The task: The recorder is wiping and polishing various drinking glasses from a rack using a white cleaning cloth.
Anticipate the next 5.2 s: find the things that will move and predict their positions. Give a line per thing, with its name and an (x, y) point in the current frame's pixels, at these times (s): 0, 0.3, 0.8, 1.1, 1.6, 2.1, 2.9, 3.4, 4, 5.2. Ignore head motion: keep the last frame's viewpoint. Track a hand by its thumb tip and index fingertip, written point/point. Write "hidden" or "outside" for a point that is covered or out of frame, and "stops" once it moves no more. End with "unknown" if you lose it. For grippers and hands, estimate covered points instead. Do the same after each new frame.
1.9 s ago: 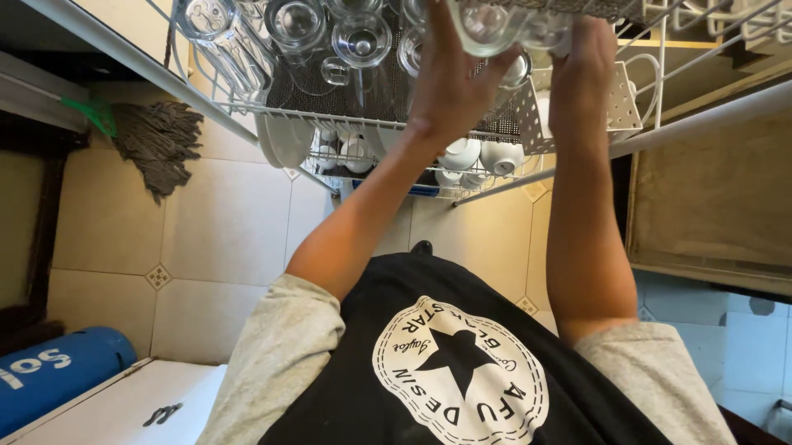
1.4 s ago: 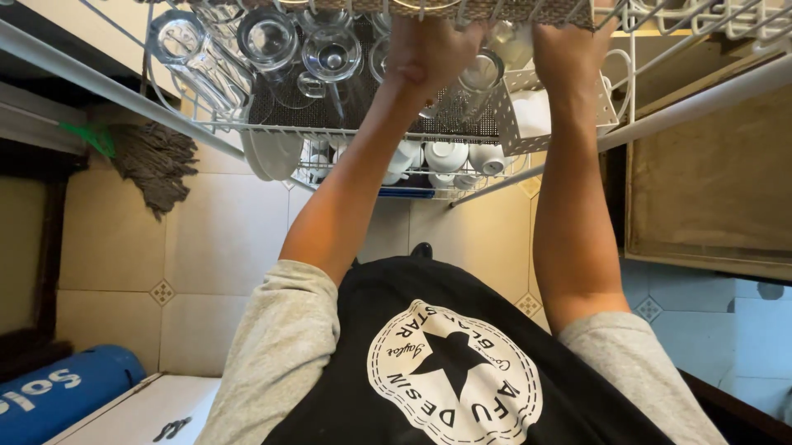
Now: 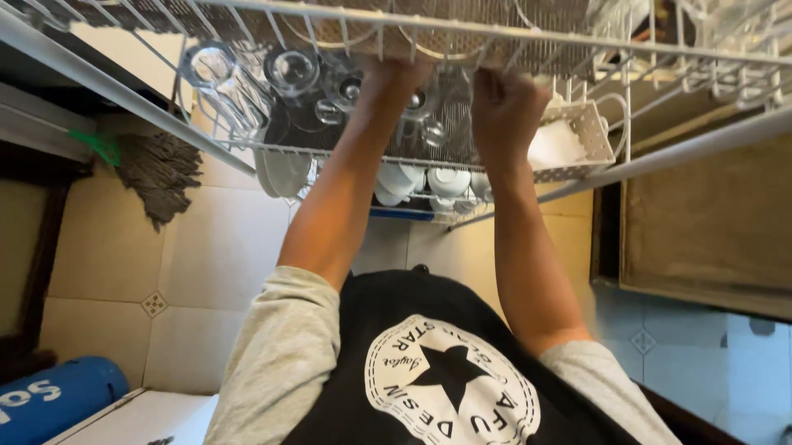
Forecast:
clear glass mug with handle: hidden hidden (410, 98) (384, 139) (284, 225) (237, 248) (247, 249) (252, 246) (272, 242) (289, 282)
white cleaning cloth: hidden (482, 82) (486, 75) (465, 75) (332, 205) (310, 224) (271, 260) (254, 264) (354, 228) (349, 246)
left hand: (451, 47)/(430, 27) (435, 72)/(422, 39) (421, 134)/(403, 93) (383, 196)/(345, 152) (261, 266)/(233, 208) (205, 292)/(195, 231) (197, 279)/(218, 217) (192, 267)/(224, 212) (208, 248)/(238, 194) (260, 257)/(321, 250)
right hand: (482, 68)/(491, 93) (495, 64)/(494, 84) (500, 77)/(506, 64) (480, 93)/(485, 81) (359, 222)/(343, 201) (340, 238)/(323, 228) (300, 287)/(291, 253) (293, 296)/(268, 275) (401, 210)/(385, 210) (359, 252)/(359, 222)

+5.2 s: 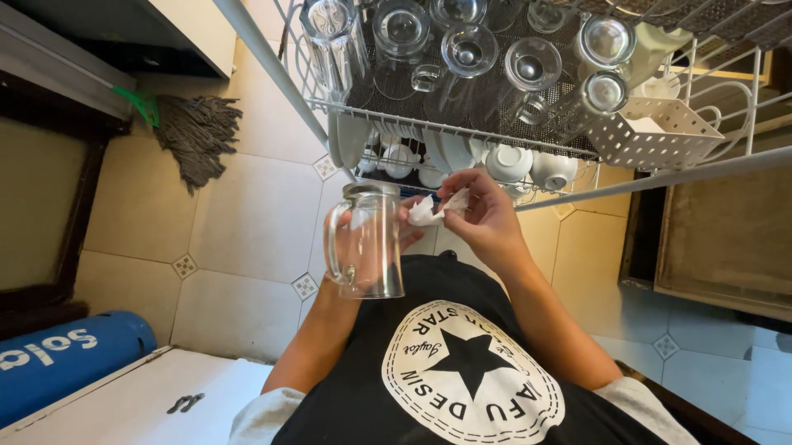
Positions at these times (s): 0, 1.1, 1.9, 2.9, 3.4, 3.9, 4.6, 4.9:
clear glass mug with handle: (370, 241) (357, 230) (360, 230) (371, 182) (381, 196) (384, 203) (390, 202) (391, 203)
white cleaning cloth: (436, 209) (425, 215) (427, 214) (394, 221) (378, 209) (385, 218) (384, 208) (382, 206)
left hand: (345, 211)/(402, 212) (322, 208)/(379, 198) (330, 207)/(372, 186) (338, 164)/(375, 159) (352, 179)/(378, 173) (354, 181)/(389, 176) (362, 178)/(396, 177) (365, 179)/(397, 181)
right hand: (445, 216)/(448, 185) (416, 241)/(431, 199) (448, 211)/(443, 208) (415, 260)/(417, 217) (401, 275)/(377, 217) (412, 262)/(400, 240) (412, 265)/(396, 226) (403, 277)/(387, 231)

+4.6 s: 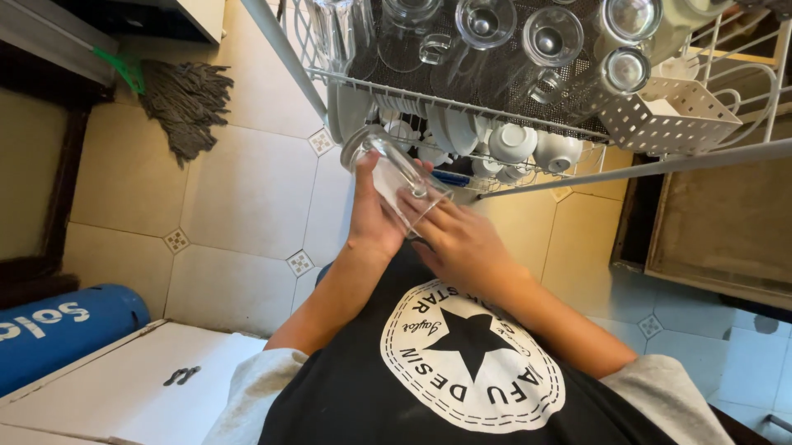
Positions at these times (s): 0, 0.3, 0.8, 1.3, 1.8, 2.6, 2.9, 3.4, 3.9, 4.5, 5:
clear glass mug with handle: (395, 180) (396, 182) (390, 176) (402, 176) (399, 181) (403, 181) (380, 176) (384, 176) (389, 178) (379, 175) (370, 179)
white cleaning cloth: (390, 187) (388, 185) (387, 182) (407, 192) (413, 205) (412, 210) (406, 205) (367, 183) (402, 206) (400, 212) (397, 203)
left hand: (367, 154)/(401, 155) (370, 155)/(402, 160) (368, 156)/(396, 155) (405, 173)/(403, 151) (396, 177)/(397, 155) (406, 184)/(412, 159) (370, 169)/(380, 146) (379, 174)/(386, 154) (387, 190)/(387, 146) (370, 187)/(379, 142) (368, 188)/(366, 131)
right hand: (417, 247)/(402, 206) (407, 258)/(393, 211) (402, 251)/(383, 201) (477, 221)/(423, 180) (433, 252)/(417, 199) (419, 266)/(401, 195) (461, 253)/(405, 187) (405, 256)/(384, 188) (456, 258)/(395, 184) (403, 258)/(392, 215) (443, 272)/(390, 204)

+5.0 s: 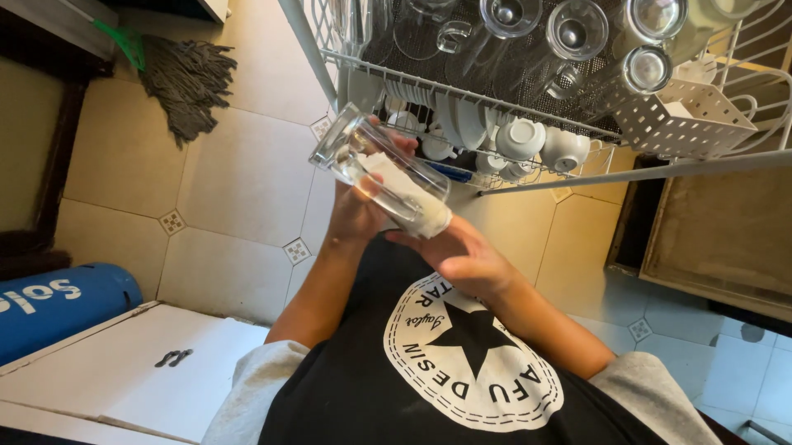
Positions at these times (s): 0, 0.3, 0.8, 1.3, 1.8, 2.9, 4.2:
clear glass mug with handle: (379, 168) (379, 174) (355, 172) (387, 194) (434, 137) (377, 150) (385, 155)
white cleaning cloth: (406, 194) (406, 191) (394, 211) (409, 203) (439, 149) (395, 181) (410, 182)
left hand: (377, 177)/(376, 118) (381, 192)/(374, 125) (337, 169)/(350, 123) (388, 222)/(394, 141) (380, 162)/(379, 122) (343, 143)/(361, 99) (366, 157)/(367, 97)
right hand: (451, 267)/(398, 195) (486, 227)/(408, 184) (454, 258)/(395, 239) (487, 227)/(415, 226) (463, 190)/(442, 168) (420, 275)/(395, 202) (470, 247)/(414, 197)

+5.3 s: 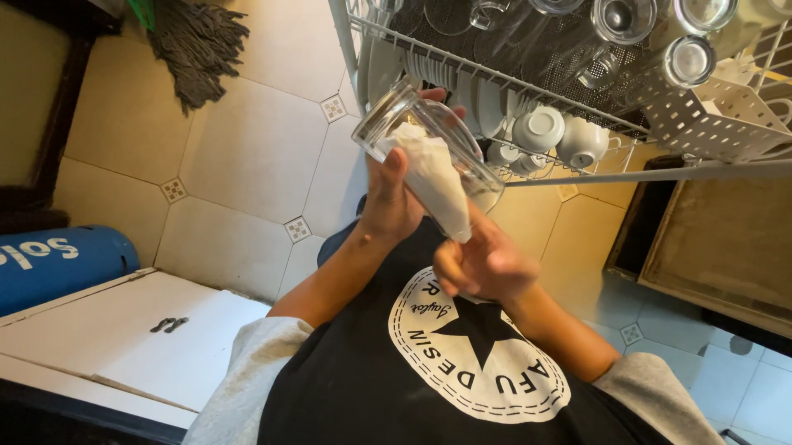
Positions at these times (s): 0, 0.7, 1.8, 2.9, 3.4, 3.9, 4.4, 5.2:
clear glass mug with handle: (424, 152) (416, 149) (420, 150) (425, 160) (403, 161) (420, 161) (396, 146) (345, 110)
white cleaning cloth: (433, 177) (434, 177) (417, 171) (408, 173) (397, 164) (412, 176) (403, 176) (364, 151)
left hand: (391, 155)/(421, 91) (404, 167)/(408, 82) (408, 145)/(399, 93) (401, 160)/(414, 136) (378, 153)/(402, 134) (402, 161)/(406, 136) (375, 132)/(388, 111) (330, 97)/(344, 79)
right hand: (499, 261)/(437, 186) (511, 227)/(445, 185) (441, 240)/(421, 179) (413, 268)/(410, 190) (405, 254)/(395, 179) (433, 282)/(417, 188) (409, 259)/(406, 191) (372, 186)/(364, 163)

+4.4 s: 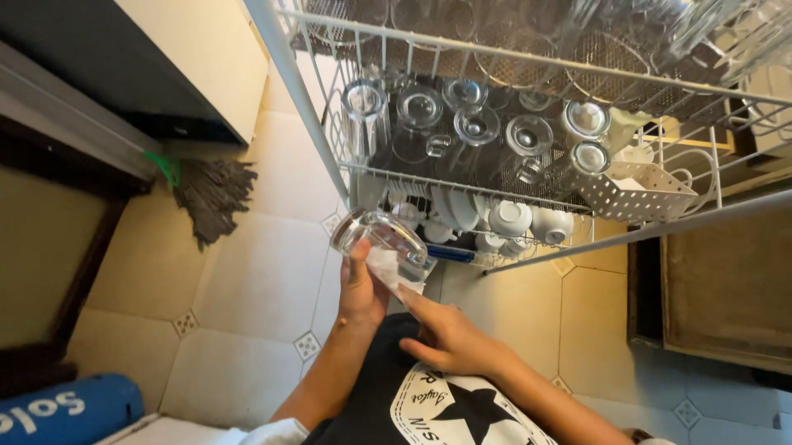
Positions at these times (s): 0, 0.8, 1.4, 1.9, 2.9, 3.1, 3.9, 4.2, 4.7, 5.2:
clear glass mug with handle: (382, 248) (338, 228) (343, 244) (388, 281) (429, 274) (416, 271) (448, 272) (434, 269) (444, 278) (417, 253)
white cleaning cloth: (392, 272) (358, 256) (399, 276) (479, 228) (456, 227) (448, 234) (493, 238) (487, 260) (486, 231) (472, 260)
left hand: (364, 241)/(373, 222) (326, 220)/(336, 204) (328, 227)/(344, 215) (370, 256)/(391, 250) (411, 249)/(433, 241) (395, 243)/(414, 237) (421, 244)/(462, 235) (397, 237)/(434, 221) (412, 243)/(450, 236) (379, 220)/(430, 207)
right hand: (408, 346)/(397, 285) (367, 284)/(359, 266) (422, 273)/(408, 263) (489, 234)/(487, 219) (444, 329)/(446, 258) (443, 336)/(443, 263) (496, 323)/(482, 255) (504, 350)/(478, 280) (475, 318)/(473, 250) (480, 347)/(466, 277)

